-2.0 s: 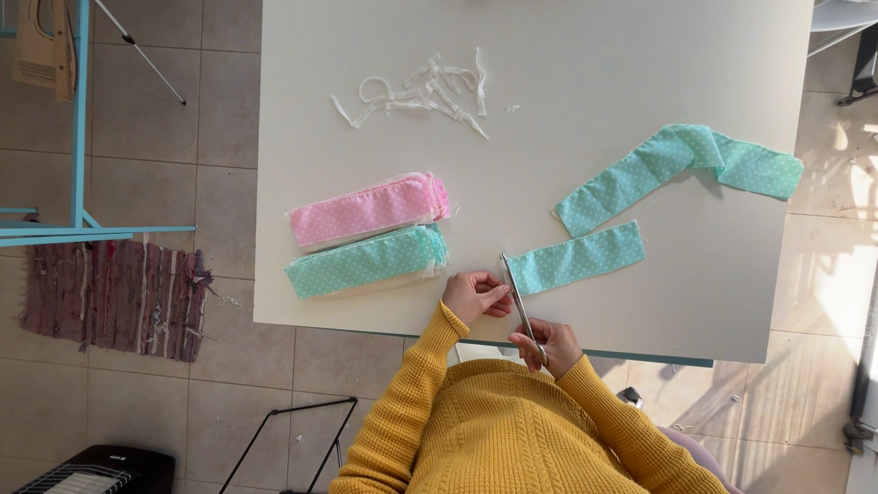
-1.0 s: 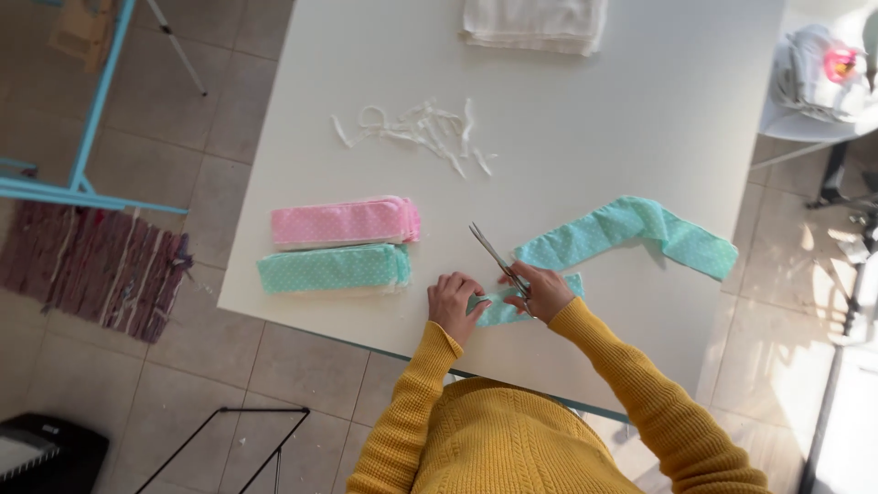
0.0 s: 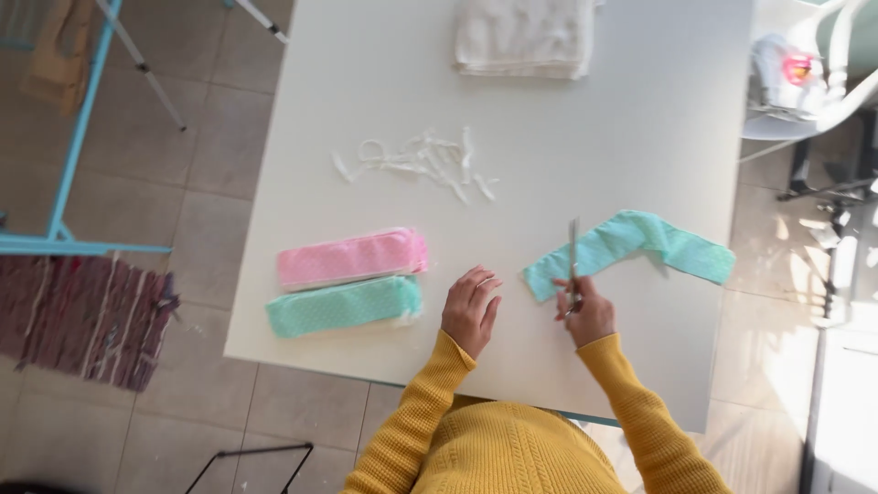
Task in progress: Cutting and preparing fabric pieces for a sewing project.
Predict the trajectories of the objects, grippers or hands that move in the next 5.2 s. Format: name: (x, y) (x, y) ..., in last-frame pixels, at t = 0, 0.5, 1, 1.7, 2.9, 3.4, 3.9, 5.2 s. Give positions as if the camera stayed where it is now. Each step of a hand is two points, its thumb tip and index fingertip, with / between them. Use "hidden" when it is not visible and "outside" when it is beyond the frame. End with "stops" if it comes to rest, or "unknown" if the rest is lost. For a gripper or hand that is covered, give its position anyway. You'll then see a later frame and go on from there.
metal scissors: (573, 268) (693, 267) (642, 342) (623, 313) (536, 362) (519, 346) (511, 341) (469, 257)
teal polka-dot fabric strip: (582, 255) (555, 302) (541, 302) (540, 302) (528, 268) (527, 267) (525, 272) (494, 292)
teal polka-dot fabric strip: (686, 251) (677, 258) (657, 250) stops
left hand: (498, 298)/(497, 282) (569, 311)/(568, 269) (587, 338)/(587, 292) (591, 338)/(582, 288) (480, 305)/(480, 314) (475, 306)/(478, 310) (472, 310)/(475, 312) (476, 307)/(466, 301)
right hand: (563, 289)/(573, 288) (669, 282)/(683, 284) (625, 368)/(632, 369) (602, 339)/(617, 347) (541, 392)/(545, 388) (512, 366)/(521, 367) (508, 366)/(523, 364) (489, 280)/(488, 268)

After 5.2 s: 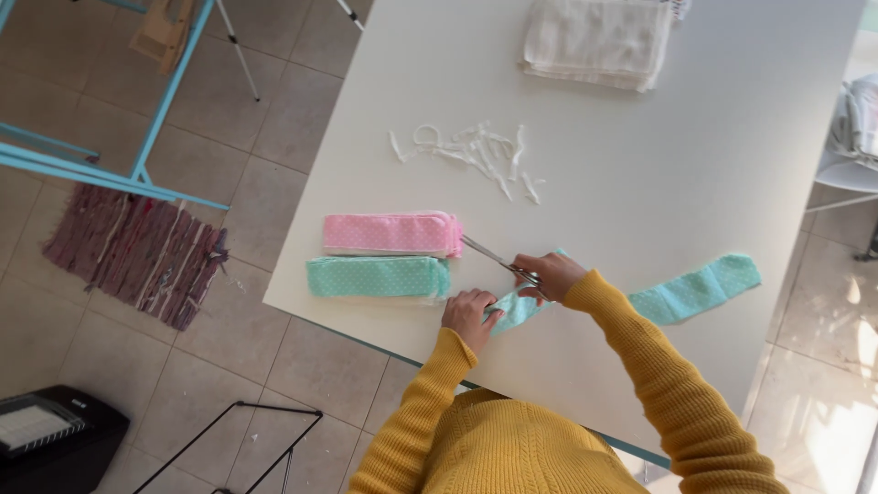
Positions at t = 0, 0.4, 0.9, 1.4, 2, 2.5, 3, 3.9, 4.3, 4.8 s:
metal scissors: (503, 262) (454, 257) (595, 283) (667, 335) (695, 270) stops
teal polka-dot fabric strip: (521, 302) (412, 300) (365, 281) stops
teal polka-dot fabric strip: (696, 290) (696, 290) (696, 290) (632, 321) (568, 326) (562, 324) (565, 326) (552, 323) (552, 318) (571, 289)
left hand: (501, 314)/(492, 306) (371, 287)/(363, 293) (417, 285)/(413, 273) (592, 357)/(606, 326) (566, 360)/(582, 324) (567, 365)/(579, 324) (572, 365)/(583, 324) (529, 312)/(526, 290) (511, 301)/(509, 298) (522, 347)/(530, 332)
right hand: (519, 289)/(520, 277) (459, 291)/(470, 278) (585, 303)/(589, 296) (644, 344)/(654, 346) (701, 310)/(709, 282) (637, 332)/(641, 332) (656, 325)/(663, 319) (568, 322)/(569, 294) (589, 316)/(586, 309) (700, 302)/(717, 283)

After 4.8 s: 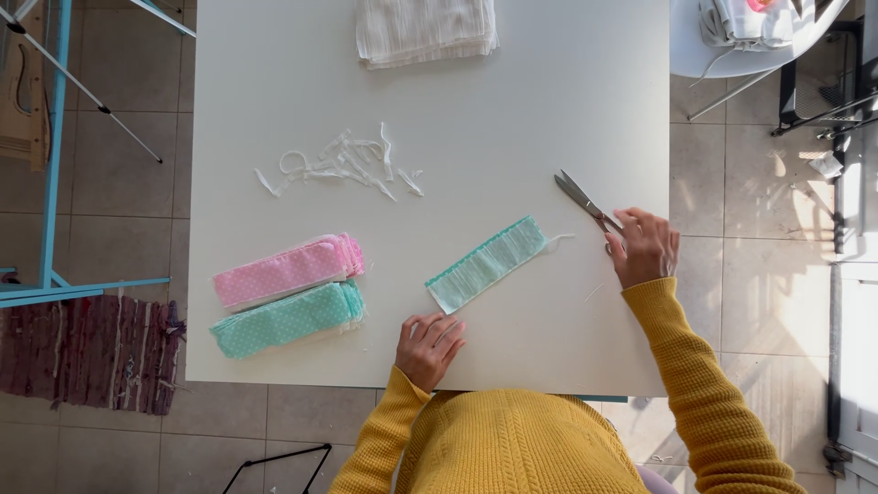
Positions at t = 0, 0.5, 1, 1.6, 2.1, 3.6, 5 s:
metal scissors: (597, 214) (610, 213) (589, 308) (579, 290) (622, 290) (597, 240) (597, 240)
teal polka-dot fabric strip: (486, 265) (485, 261) (487, 261) (486, 263) (467, 282) (329, 316) (249, 336)
left hand: (458, 335)/(458, 319) (546, 295)/(532, 250) (549, 280)/(543, 242) (548, 281)/(539, 244) (562, 249)/(543, 201) (268, 330)/(240, 323) (271, 295)/(249, 265)
right hand: (611, 238)/(618, 215) (619, 235)/(632, 228) (593, 339)/(584, 326) (565, 313)/(582, 320) (603, 315)/(613, 321) (372, 300)/(376, 294) (385, 382)/(359, 350)

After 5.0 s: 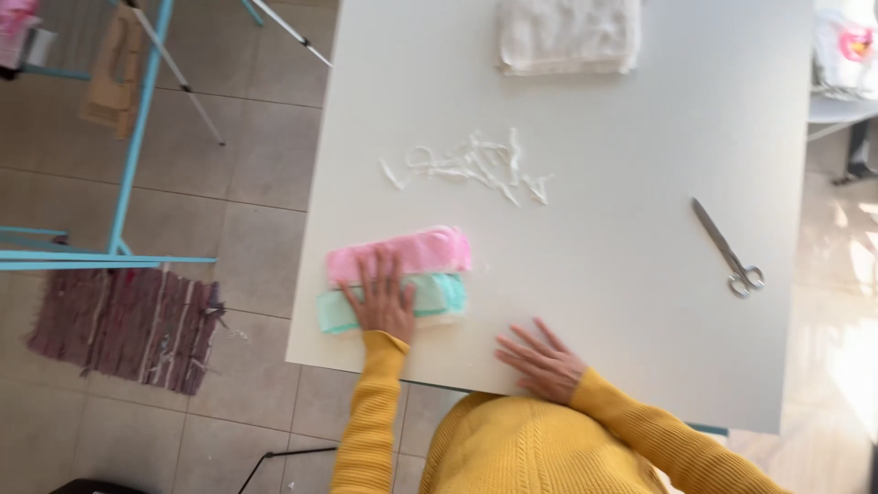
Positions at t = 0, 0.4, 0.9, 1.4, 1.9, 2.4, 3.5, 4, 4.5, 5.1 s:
teal polka-dot fabric strip: (405, 298) (405, 298) (405, 298) (405, 298) (405, 298) (405, 298) (405, 298) (422, 321) (501, 323) (524, 322)
stack of pink polka-dot strips: (401, 255) (401, 255) (401, 255) (401, 255) (401, 255) (401, 255) (397, 268) (430, 274) (511, 264) (511, 264)
stack of teal polka-dot strips: (392, 303) (392, 303) (392, 303) (392, 303) (392, 303) (392, 303) (393, 318) (428, 319) (502, 317) (502, 317)
pile of white fabric scraps: (471, 165) (471, 165) (476, 183) (445, 183) (424, 158) (431, 121) stops
left hand: (412, 283)/(396, 250) (510, 376)/(501, 335) (540, 244)/(519, 210) (509, 190)/(463, 173) (519, 150)/(487, 121) (658, 292)/(625, 251) (378, 273)/(365, 243) (411, 279)/(395, 247) (481, 320)/(488, 304) (516, 346)/(507, 313)
right hand: (517, 382)/(499, 347) (673, 340)/(726, 315) (526, 213)/(552, 169) (521, 146)/(528, 107) (607, 233)/(612, 197) (593, 376)/(584, 336) (382, 291)/(377, 247) (431, 293)/(442, 246) (561, 307)/(565, 286) (550, 327)/(547, 319)

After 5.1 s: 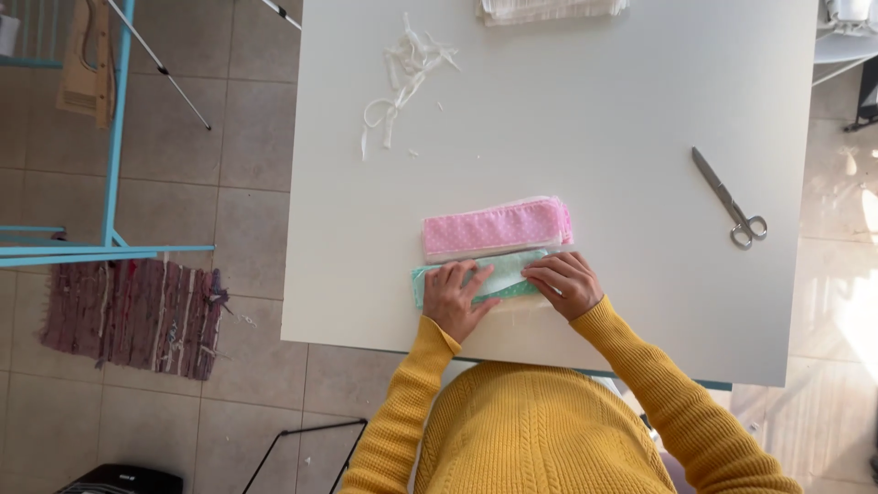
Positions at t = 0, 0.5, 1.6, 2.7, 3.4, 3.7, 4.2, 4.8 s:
teal polka-dot fabric strip: (503, 276) (629, 266) (675, 275) (681, 277) (699, 323) (701, 281) (682, 287) (684, 287)
left hand: (497, 302)/(488, 268) (565, 251)/(567, 244) (662, 316)/(663, 268) (622, 324)/(609, 276) (618, 296)/(615, 277) (622, 273)/(640, 253) (647, 310)/(673, 287) (653, 314)/(679, 293)
right hand: (531, 281)/(528, 273) (678, 245)/(680, 233) (671, 320)/(681, 275) (672, 322)/(690, 274) (756, 300)/(757, 293) (751, 270)/(760, 256) (697, 307)/(692, 283) (698, 318)/(690, 294)

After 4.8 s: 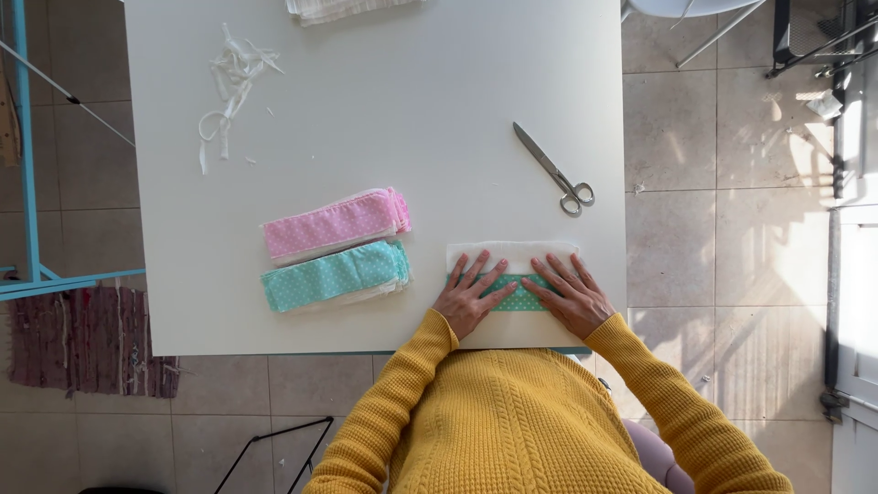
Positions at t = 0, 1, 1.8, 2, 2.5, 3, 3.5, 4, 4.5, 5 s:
teal polka-dot fabric strip: (514, 277) (518, 285) (488, 276) (506, 284) (497, 285) (501, 295) (377, 298) (316, 300) stops
stack of pink polka-dot strips: (336, 225) (336, 225) (336, 225) (336, 225) (336, 225) (336, 225) (336, 225) (337, 240) (337, 248) (350, 248)
left hand: (497, 306)/(515, 283) (474, 318)/(475, 279) (485, 309)/(467, 268) (495, 329)/(485, 292) (451, 269)/(443, 262) (456, 277)/(446, 260) (329, 293)/(330, 292) (279, 270)/(245, 257) (310, 262)/(293, 241) (326, 278)/(323, 241)
right hand: (541, 305)/(524, 283) (561, 316)/(562, 282) (547, 310)/(542, 292) (564, 285)/(558, 263) (550, 278)/(558, 256) (563, 284)/(550, 279) (422, 279)/(422, 272) (379, 231)/(383, 201) (353, 238)/(359, 217) (357, 245)/(372, 208)

